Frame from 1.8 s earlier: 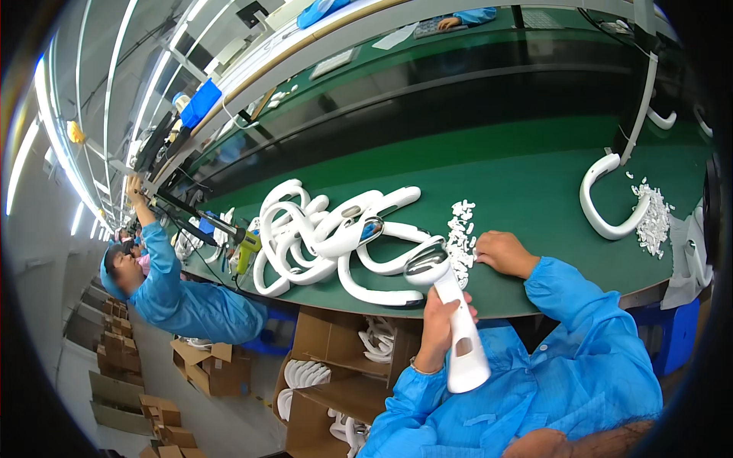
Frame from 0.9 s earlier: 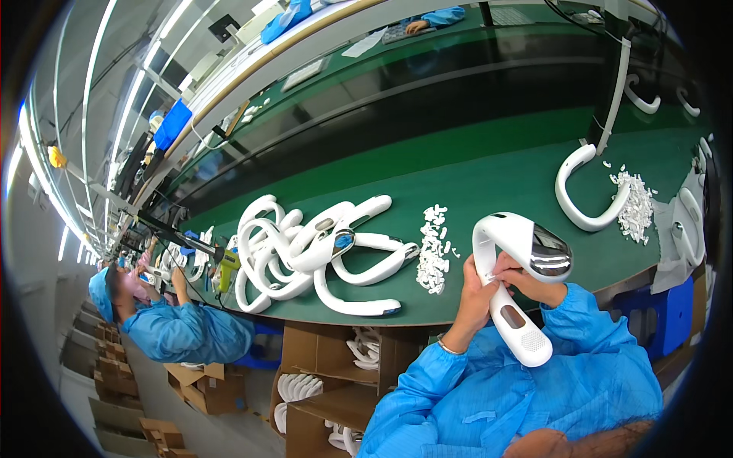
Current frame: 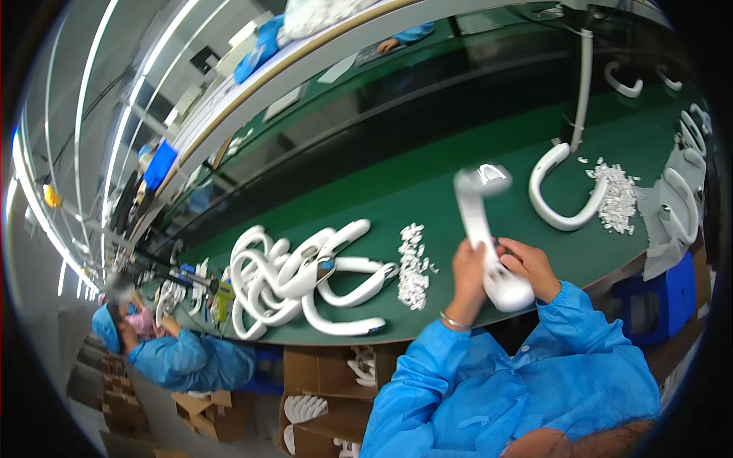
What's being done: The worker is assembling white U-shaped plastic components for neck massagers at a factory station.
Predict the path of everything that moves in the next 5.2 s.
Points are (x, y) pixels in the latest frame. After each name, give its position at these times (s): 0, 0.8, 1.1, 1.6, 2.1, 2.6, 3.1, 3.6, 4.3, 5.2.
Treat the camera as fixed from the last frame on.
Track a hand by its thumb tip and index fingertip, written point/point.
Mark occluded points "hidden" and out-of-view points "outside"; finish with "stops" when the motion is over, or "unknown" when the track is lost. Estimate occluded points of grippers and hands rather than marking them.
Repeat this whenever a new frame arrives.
white U-shaped neck massager: (478, 229) (495, 129) stops
white U-shaped neck massager: (552, 218) (550, 218) (545, 212) (522, 247) (506, 252) (504, 261) (501, 263) (507, 272) (491, 275) (431, 276)
small white plastic cap: hidden hidden hidden (596, 200) (546, 235) (524, 251) (511, 264) hidden hidden hidden
left hand: (482, 244)/(484, 236) (546, 202)/(524, 209) (532, 205)/(529, 211) (515, 248)/(515, 239) (507, 264)/(509, 256) (510, 272)/(507, 257) (509, 271)/(506, 258) (513, 277)/(509, 259) (493, 279)/(493, 266) (450, 295)/(443, 279)
right hand: (508, 266)/(505, 250) (611, 219)/(613, 210) (611, 207)/(613, 205) (600, 207)/(598, 202) (552, 239)/(546, 233) (532, 256)/(525, 246) (521, 271)/(515, 263) (515, 274)/(516, 271) (501, 275)/(500, 265) (464, 274)/(456, 269)

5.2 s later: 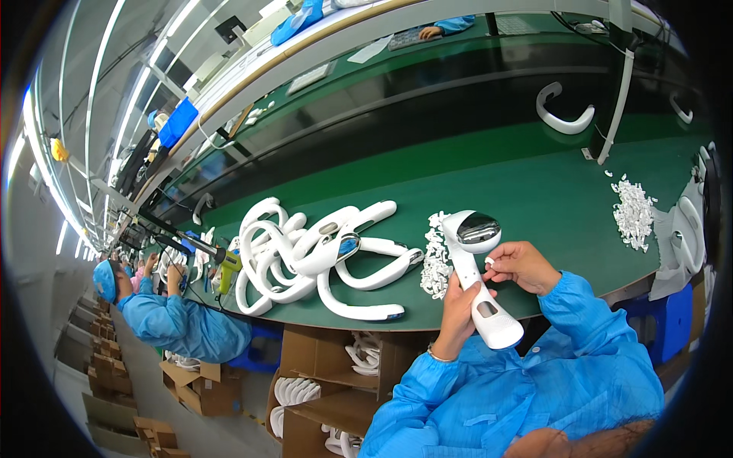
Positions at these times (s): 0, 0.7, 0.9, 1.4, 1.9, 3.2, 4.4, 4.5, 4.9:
white U-shaped neck massager: (464, 263) (500, 253) (510, 251) (515, 248) (471, 131) (589, 113) stops
white U-shaped neck massager: (312, 258) (312, 258) (312, 258) (312, 258) (312, 258) (312, 258) (372, 211) (452, 227) (532, 245)
small white plastic cap: hidden hidden hidden hidden hidden (565, 234) (544, 223) (542, 233) (540, 234)
left hand: (479, 286)/(473, 269) (505, 285)/(500, 266) (507, 286)/(503, 264) (508, 273)/(508, 260) (445, 149)/(441, 154) (470, 223)/(471, 220) (391, 234)/(389, 223) (456, 241)/(453, 230) (530, 267)/(530, 250)
right hand: (496, 266)/(488, 260) (510, 275)/(506, 265) (521, 286)/(516, 270) (518, 275)/(516, 259) (624, 235)/(627, 223) (572, 239)/(567, 229) (550, 230)/(548, 227) (549, 239)/(547, 236) (547, 255)/(543, 250)

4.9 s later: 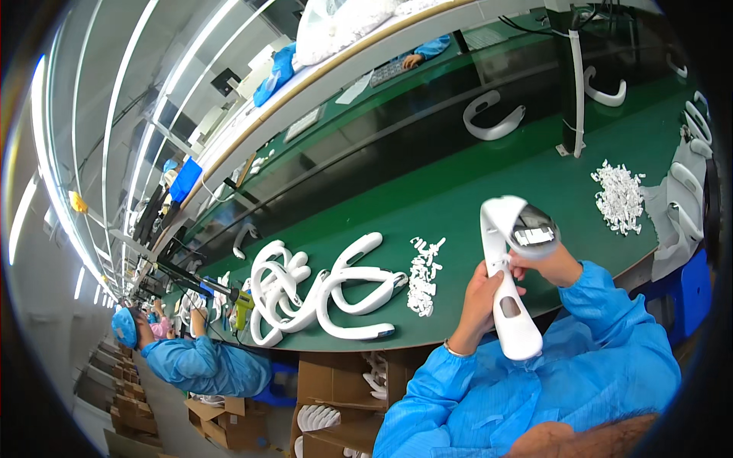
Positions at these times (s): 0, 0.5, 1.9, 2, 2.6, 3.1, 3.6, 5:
white U-shaped neck massager: (496, 254) (491, 268) (502, 266) (502, 265) (474, 276) (400, 305) (438, 275) (568, 226)
left hand: (502, 275)/(503, 259) (489, 272)/(503, 267) (514, 292)/(507, 274) (515, 292)/(509, 275) (495, 310)/(495, 302) (430, 326)/(427, 316) (465, 300)/(461, 288) (534, 279)/(529, 261)
right hand: (516, 261)/(511, 257) (516, 248)/(515, 252) (508, 257)/(508, 239) (509, 257)/(508, 238) (493, 258)/(488, 249) (443, 293)/(440, 288) (479, 285)/(475, 286) (542, 275)/(537, 257)

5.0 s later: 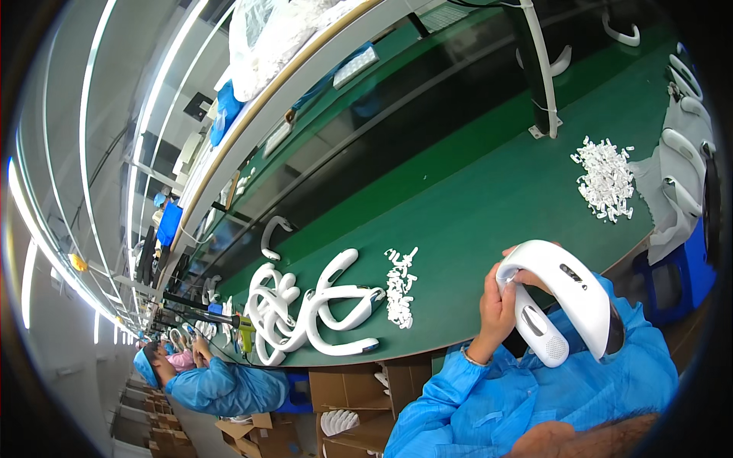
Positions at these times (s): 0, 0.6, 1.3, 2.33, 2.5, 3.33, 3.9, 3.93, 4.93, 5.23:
white U-shaped neck massager: (515, 266) (455, 247) (459, 127) (519, 89) stops
white U-shaped neck massager: (312, 330) (312, 330) (319, 337) (460, 242) (464, 239) (488, 254) (507, 205) (505, 204) (485, 238) (491, 242)
left hand: (510, 286)/(504, 266) (468, 271)/(470, 261) (329, 342)/(330, 344) (466, 256)/(476, 246) (479, 257)/(474, 238) (486, 272)/(489, 261) (514, 219)/(515, 216) (511, 217)/(514, 217) (489, 249)/(497, 237) (494, 250)/(504, 239)
right hand: (516, 284)/(511, 263) (476, 255)/(474, 253) (449, 160)/(444, 147) (479, 239)/(476, 244) (483, 249)/(479, 252) (490, 268)/(481, 251) (571, 160)/(568, 158) (566, 160)/(563, 157) (496, 252)/(492, 243) (505, 252)/(501, 244)

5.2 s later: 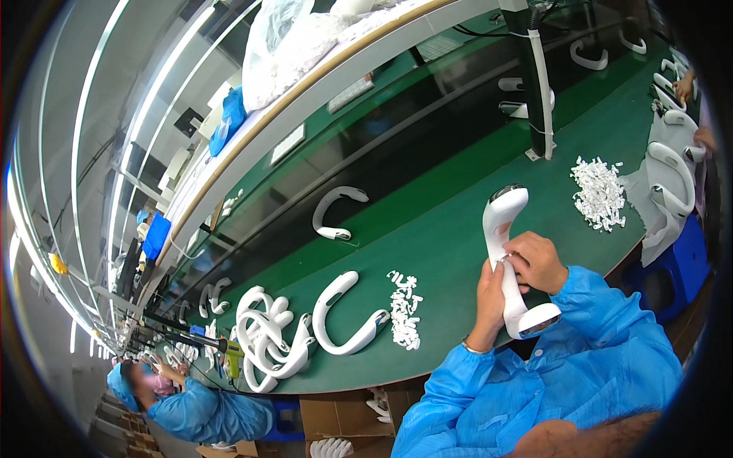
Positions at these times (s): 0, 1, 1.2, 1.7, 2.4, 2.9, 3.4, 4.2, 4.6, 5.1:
white U-shaped neck massager: (499, 258) (533, 243) (543, 248) (547, 259) (543, 257) (537, 262) (534, 259) (506, 112) stops
white U-shaped neck massager: (318, 215) (318, 215) (318, 215) (318, 215) (318, 215) (318, 215) (318, 215) (395, 166) (393, 181) (411, 195)
left hand: (501, 265)/(509, 255) (525, 264)/(521, 244) (531, 266)/(527, 244) (535, 275)/(534, 255) (537, 268)/(536, 255) (531, 275)/(527, 256) (526, 270)/(526, 255) (419, 148)/(410, 146) (392, 179)/(388, 182) (420, 201)/(429, 199)
right hand: (513, 266)/(511, 258) (537, 265)/(532, 262) (542, 267)/(538, 260) (547, 271)/(547, 263) (547, 271)/(540, 259) (535, 273)/(536, 266) (538, 266)/(534, 253) (585, 208)/(582, 202) (572, 196)/(573, 193) (555, 201)/(551, 197)

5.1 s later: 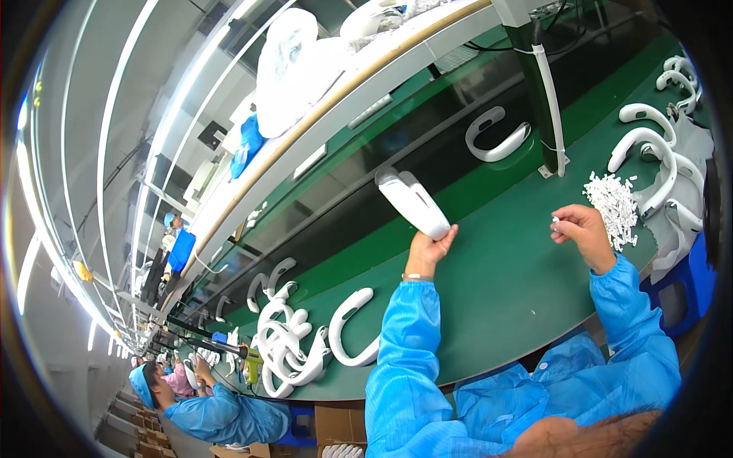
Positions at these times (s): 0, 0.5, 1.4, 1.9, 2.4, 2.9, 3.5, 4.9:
white U-shaped neck massager: (424, 214) (493, 291) (497, 325) (493, 325) (487, 316) (491, 321) (407, 346) (436, 310)
small white plastic cap: (555, 220) (509, 262) hidden hidden hidden hidden hidden hidden
left hand: (431, 222)/(440, 220) (502, 295)/(506, 275) (504, 295)/(514, 283) (492, 299)/(509, 284) (494, 305)/(504, 286) (505, 308)/(506, 293) (444, 338)/(451, 330) (462, 311)/(456, 296)
right hand: (559, 225)/(555, 220) (520, 269)/(514, 263) (517, 302)/(516, 291) (521, 304)/(514, 298) (515, 303)/(517, 292) (516, 305)/(511, 292) (436, 284)/(432, 286) (464, 307)/(457, 288)

